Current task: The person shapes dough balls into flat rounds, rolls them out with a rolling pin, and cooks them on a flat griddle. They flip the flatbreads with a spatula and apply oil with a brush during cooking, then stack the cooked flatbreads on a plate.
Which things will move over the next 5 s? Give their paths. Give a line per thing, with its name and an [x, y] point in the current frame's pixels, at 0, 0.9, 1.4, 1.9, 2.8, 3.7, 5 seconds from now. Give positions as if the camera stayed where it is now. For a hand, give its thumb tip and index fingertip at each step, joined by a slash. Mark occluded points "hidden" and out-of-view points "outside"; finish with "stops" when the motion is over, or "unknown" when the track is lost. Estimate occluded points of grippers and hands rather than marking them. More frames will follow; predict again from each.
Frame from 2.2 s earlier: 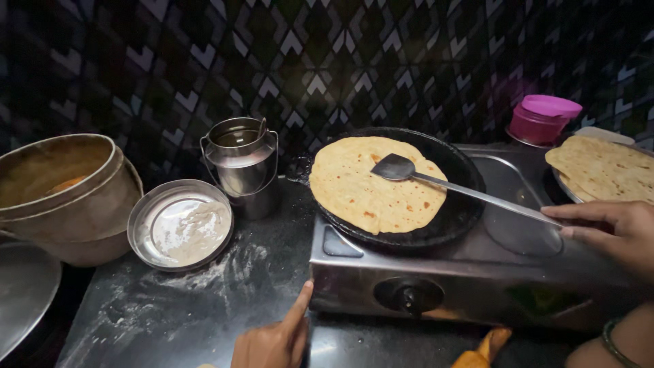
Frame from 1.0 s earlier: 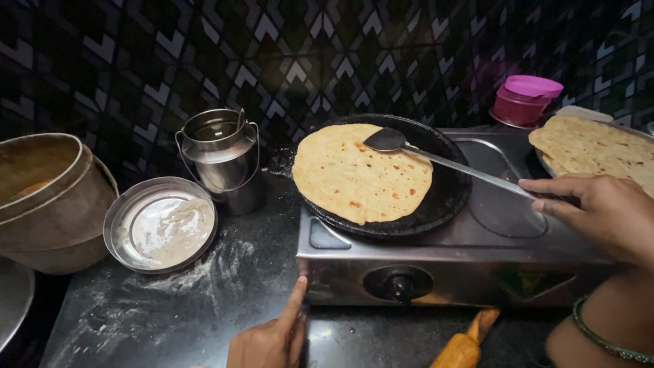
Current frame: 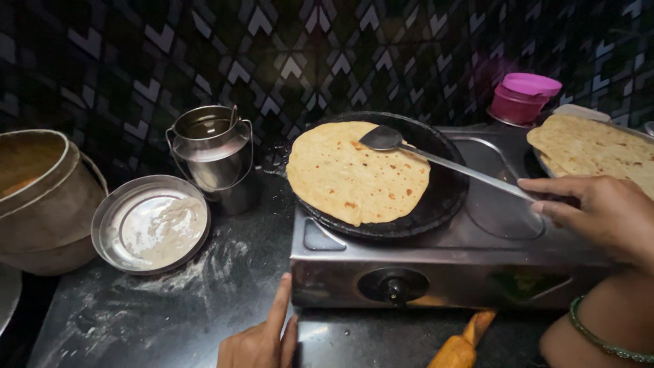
long metal spatula: [450, 165] [451, 162] [451, 162] [449, 162] [455, 162] [489, 198] [509, 192]
brown-spotted flatbread: [358, 173] [358, 173] [358, 173] [358, 173] [358, 173] [358, 173] [397, 152]
left hand: [292, 321]/[287, 274] [300, 322]/[305, 273] [301, 317]/[293, 282] [319, 324]/[314, 284] [297, 313]/[278, 270] [286, 316]/[294, 280] [294, 326]/[313, 287]
right hand: [537, 211]/[528, 188] [536, 208]/[522, 184] [530, 213]/[517, 189] [528, 208]/[514, 182] [531, 202]/[514, 178] [588, 263]/[571, 240] [622, 277]/[595, 249]

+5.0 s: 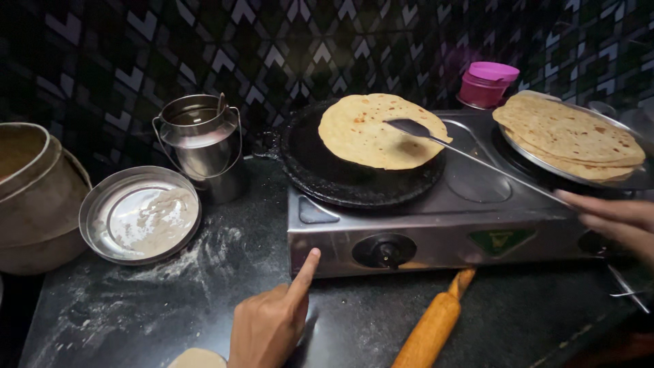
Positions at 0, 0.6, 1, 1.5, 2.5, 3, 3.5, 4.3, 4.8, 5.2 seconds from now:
long metal spatula: [482, 164] [398, 175] [421, 190] [507, 196] [473, 162] [480, 91] [427, 152] [428, 141] [432, 151] [442, 145]
brown-spotted flatbread: [382, 131] [382, 133] [385, 135] [390, 140] [391, 141] [417, 44] [380, 158] stops
left hand: [300, 290]/[317, 250] [301, 292]/[312, 251] [297, 292]/[309, 251] [301, 295]/[311, 254] [299, 294]/[310, 255] [274, 281]/[277, 243] [263, 275]/[263, 238] [278, 286]/[283, 241] [285, 283]/[291, 251] [286, 288]/[290, 251]
right hand: [580, 227]/[557, 207] [473, 233]/[452, 202] [514, 258]/[487, 225] [610, 261]/[592, 236] [546, 198]/[537, 185] [523, 127]/[519, 103] [500, 187]/[484, 170] [488, 180]/[474, 160] [506, 195]/[494, 174] [509, 194]/[498, 177]

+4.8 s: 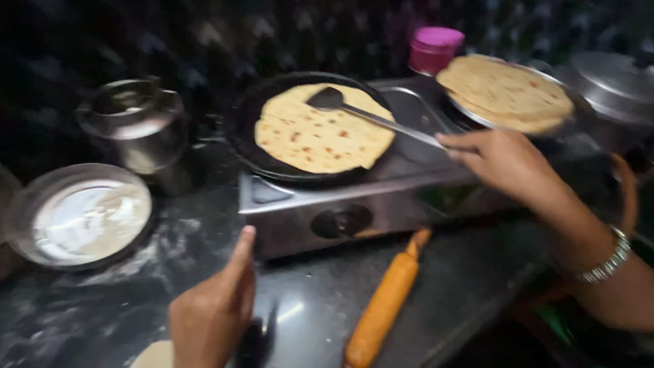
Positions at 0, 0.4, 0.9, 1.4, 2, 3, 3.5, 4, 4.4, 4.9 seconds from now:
long metal spatula: [383, 123] [394, 116] [387, 129] [373, 125] [395, 136] [429, 143] [454, 135] [351, 128] [383, 139] [474, 141]
brown-spotted flatbread: [324, 128] [324, 128] [324, 135] [309, 137] [310, 135] [306, 126] [303, 126] [292, 153] stops
right hand: [453, 158]/[442, 140] [456, 158]/[446, 143] [453, 168]/[439, 153] [437, 160]/[423, 145] [466, 183]/[451, 165] [510, 184]/[490, 166] [542, 177]/[531, 160] [429, 156]/[412, 140] [457, 174]/[440, 158] [568, 159]/[551, 151]

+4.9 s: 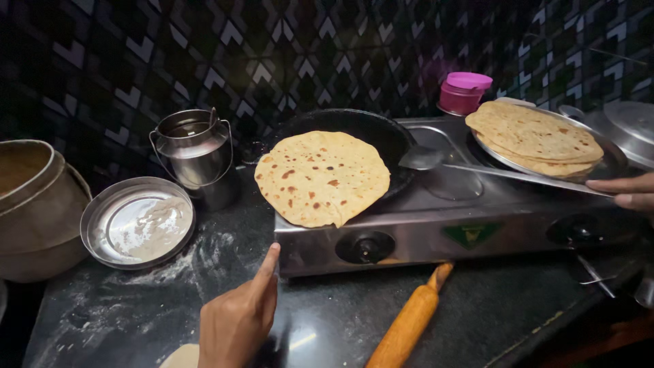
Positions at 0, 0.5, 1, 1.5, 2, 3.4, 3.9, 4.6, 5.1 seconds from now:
long metal spatula: [501, 173] [393, 171] [415, 91] [391, 166] [386, 165] [425, 178] [466, 153] [495, 186] [419, 160]
brown-spotted flatbread: [322, 178] [320, 178] [354, 73] [353, 131] [354, 125] [354, 125] [355, 126] [334, 148] [337, 152]
left hand: [274, 280]/[275, 244] [263, 275]/[264, 241] [257, 278]/[260, 241] [265, 276]/[266, 242] [282, 282]/[285, 243] [282, 287]/[286, 249] unknown
right hand: [602, 195]/[584, 187] [468, 190]/[450, 185] [481, 125]/[473, 108] [465, 196]/[454, 186] [462, 202]/[447, 186] [513, 216]/[499, 201] [540, 194]/[533, 174] [620, 214]/[595, 205] [505, 189]/[492, 176]

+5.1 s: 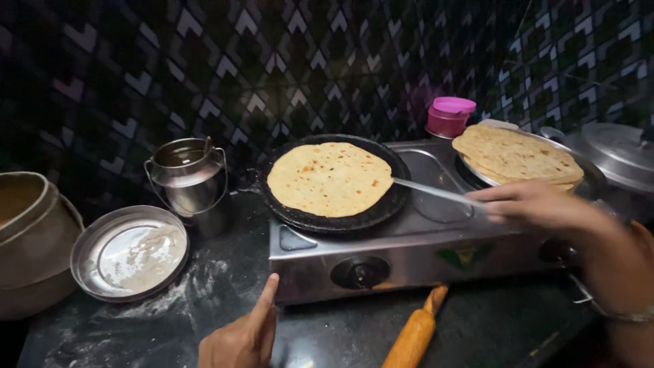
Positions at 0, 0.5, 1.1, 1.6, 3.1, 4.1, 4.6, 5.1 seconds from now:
long metal spatula: [409, 184] [398, 129] [450, 204] [462, 212] [399, 183] [540, 168] [554, 167] [531, 166]
brown-spotted flatbread: [330, 179] [344, 101] [339, 178] [320, 192] [324, 175] [509, 153] stops
left hand: [271, 315]/[276, 273] [265, 316]/[274, 278] [265, 316]/[273, 282] [272, 317]/[272, 287] [289, 306]/[291, 276] unknown
right hand: [491, 212]/[479, 199] [455, 173]/[444, 150] [544, 234]/[526, 224] [557, 235]/[541, 225] [457, 214]/[437, 201] [611, 217]/[598, 203] [601, 219]/[597, 195] [567, 218]/[565, 195]

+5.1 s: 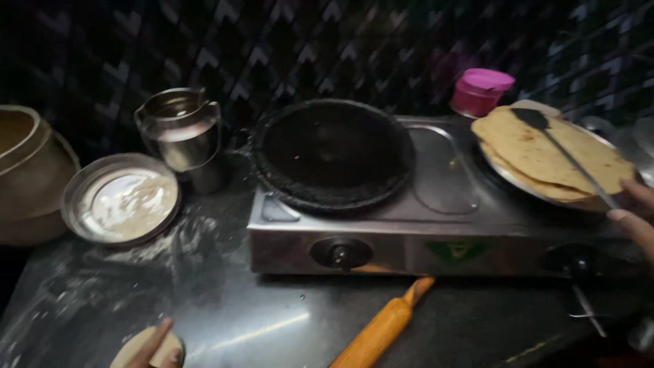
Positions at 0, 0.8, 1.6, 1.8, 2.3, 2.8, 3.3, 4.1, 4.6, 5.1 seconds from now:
long metal spatula: [572, 159] hidden hidden hidden [461, 153] hidden hidden hidden hidden hidden
raw dough round: [143, 352] [214, 345] [148, 343] [101, 319] [72, 350] [72, 350] [72, 350] [158, 346] [175, 355] [170, 325]
wooden rolling pin: [372, 338] [372, 338] [372, 338] [372, 338] [336, 281] [159, 334] [144, 335] outside outside [140, 337]
right hand: [599, 223]/[604, 198] [212, 332]/[213, 309] outside/[201, 325] [171, 350]/[179, 300] [351, 308]/[356, 271] [207, 313]/[211, 283] [201, 264]/[214, 226] [163, 316]/[163, 298] [212, 315]/[217, 291] [209, 266]/[227, 227]

